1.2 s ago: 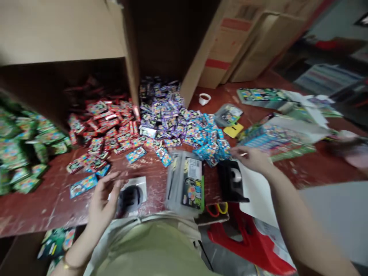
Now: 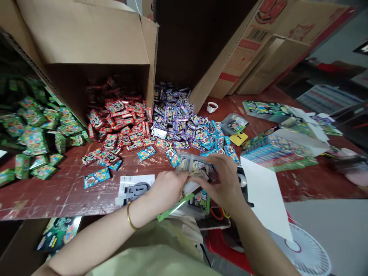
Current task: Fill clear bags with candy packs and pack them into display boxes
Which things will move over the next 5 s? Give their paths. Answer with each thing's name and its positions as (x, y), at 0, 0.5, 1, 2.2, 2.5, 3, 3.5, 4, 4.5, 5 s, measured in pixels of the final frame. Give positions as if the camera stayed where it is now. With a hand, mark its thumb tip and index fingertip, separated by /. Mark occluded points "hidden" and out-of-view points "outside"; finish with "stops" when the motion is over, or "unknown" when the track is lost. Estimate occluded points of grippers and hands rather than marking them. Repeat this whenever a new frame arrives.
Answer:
clear printed candy bag: (182, 196) (173, 203) (166, 183) (150, 189) (151, 197) (152, 197) (147, 202) (141, 197) (143, 199) (141, 200)
blue candy pack: (173, 157) (173, 157) hidden (179, 149) (163, 157) (165, 162) (152, 170) (149, 170) (151, 170) hidden
left hand: (185, 181)/(189, 181) (177, 184)/(174, 191) (167, 163)/(167, 171) (146, 166)/(152, 170) (148, 170)/(154, 178) (150, 171)/(155, 179) (143, 174)/(147, 182) (141, 172)/(136, 157) (143, 173)/(135, 156) (142, 173)/(137, 163)
right hand: (193, 174)/(198, 170) (188, 174)/(188, 174) unknown

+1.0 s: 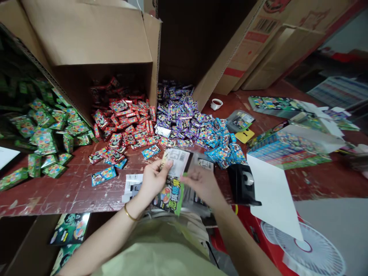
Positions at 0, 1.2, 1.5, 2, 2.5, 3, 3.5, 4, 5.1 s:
clear printed candy bag: (172, 182) (156, 188) (157, 195) (158, 195) (153, 200) (147, 196) (149, 197) (147, 199) (147, 194)
blue candy pack: hidden (184, 148) (168, 156) (170, 160) (157, 169) (154, 169) (156, 168) hidden hidden
left hand: (173, 161)/(172, 170) (151, 165)/(157, 169) (154, 169)/(159, 176) (155, 170)/(160, 178) (149, 172)/(152, 180) (147, 171)/(141, 156) (148, 172)/(140, 155) (147, 172)/(143, 162) (144, 167)/(136, 157)

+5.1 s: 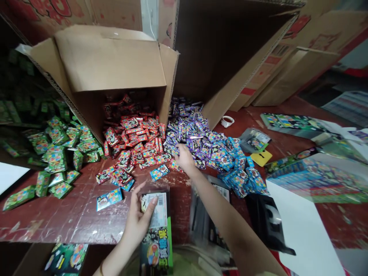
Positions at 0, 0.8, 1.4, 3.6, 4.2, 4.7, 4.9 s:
clear printed candy bag: (156, 232) (151, 237) (162, 246) hidden (149, 245) (146, 242) (148, 239)
purple candy pack: (175, 152) (183, 181) (172, 189) hidden hidden hidden hidden
red candy pack: hidden hidden hidden hidden hidden (147, 149) (157, 170)
left hand: (153, 196)/(145, 183) (148, 201)/(139, 185) (166, 211)/(156, 194) unknown
right hand: (176, 153)/(174, 147) (177, 183)/(177, 178) (176, 178)/(171, 175) (170, 203)/(170, 199) (137, 162)/(134, 158) (144, 152)/(143, 147) (157, 159)/(157, 154)

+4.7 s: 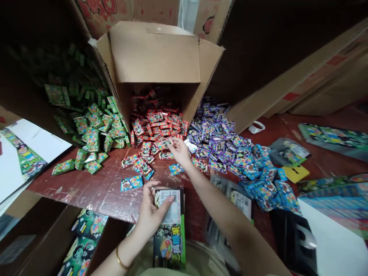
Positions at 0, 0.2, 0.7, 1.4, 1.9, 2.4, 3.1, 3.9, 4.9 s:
clear printed candy bag: (169, 228) (171, 226) (181, 235) (179, 227) (179, 222) (138, 217) (168, 227) (178, 235) (177, 232)
red candy pack: (170, 143) (182, 164) (186, 192) hidden hidden hidden hidden hidden hidden
green candy pack: hidden hidden hidden hidden hidden (105, 145) (180, 180) (186, 200) (183, 198)
left hand: (170, 195)/(158, 184) (175, 195)/(162, 182) (186, 205)/(170, 189) (183, 200)/(169, 186) (181, 199)/(169, 185) (130, 193)/(121, 186) (175, 199)/(164, 182) (184, 210)/(177, 196) (180, 210)/(172, 195)
right hand: (168, 146)/(167, 141) (185, 154)/(183, 149) (180, 190)/(174, 182) (241, 159)/(242, 158) (203, 161)/(202, 162) (104, 151)/(105, 149) (178, 175)/(176, 168) (190, 208)/(194, 201) (192, 212)/(198, 203)

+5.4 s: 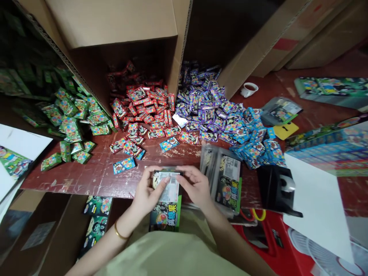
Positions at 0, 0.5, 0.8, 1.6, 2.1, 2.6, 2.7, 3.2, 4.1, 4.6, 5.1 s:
clear printed candy bag: (166, 201) (163, 202) (163, 212) (148, 207) (148, 207) (151, 206) (155, 205) (159, 208) (178, 185) (180, 202) (179, 207)
left hand: (166, 178)/(161, 169) (159, 175)/(160, 173) (161, 186)/(163, 188) (138, 177)/(136, 176) (140, 176)/(138, 176) (159, 179)/(151, 173) (164, 181)/(155, 172) (168, 185)/(155, 170) (172, 175)/(158, 155) (179, 180)/(172, 167) (179, 178)/(177, 176)
right hand: (178, 176)/(179, 168) (169, 179)/(170, 175) (175, 184)/(173, 183) (152, 165)/(151, 162) (148, 164)/(150, 148) (156, 169)/(154, 150) (158, 173)/(156, 155) (160, 177)/(159, 164) (184, 196)/(194, 169) (192, 181)/(207, 167) (189, 178)/(203, 160)

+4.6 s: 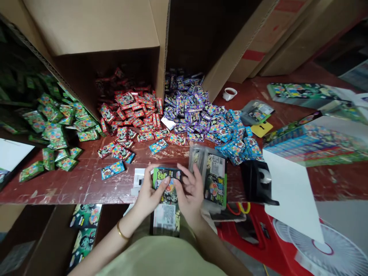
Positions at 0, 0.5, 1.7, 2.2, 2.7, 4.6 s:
clear printed candy bag: (167, 200) (166, 204) (168, 203) (170, 202) (196, 177) hidden
left hand: (166, 179)/(160, 167) (165, 176)/(163, 175) (176, 181)/(169, 173) (169, 174)/(161, 167) (196, 177)/(183, 161) unknown
right hand: (178, 179)/(192, 164) (175, 175)/(188, 158) (169, 170)/(172, 170) (169, 168)/(167, 168) (203, 196)/(204, 185) (335, 150)/(321, 144)

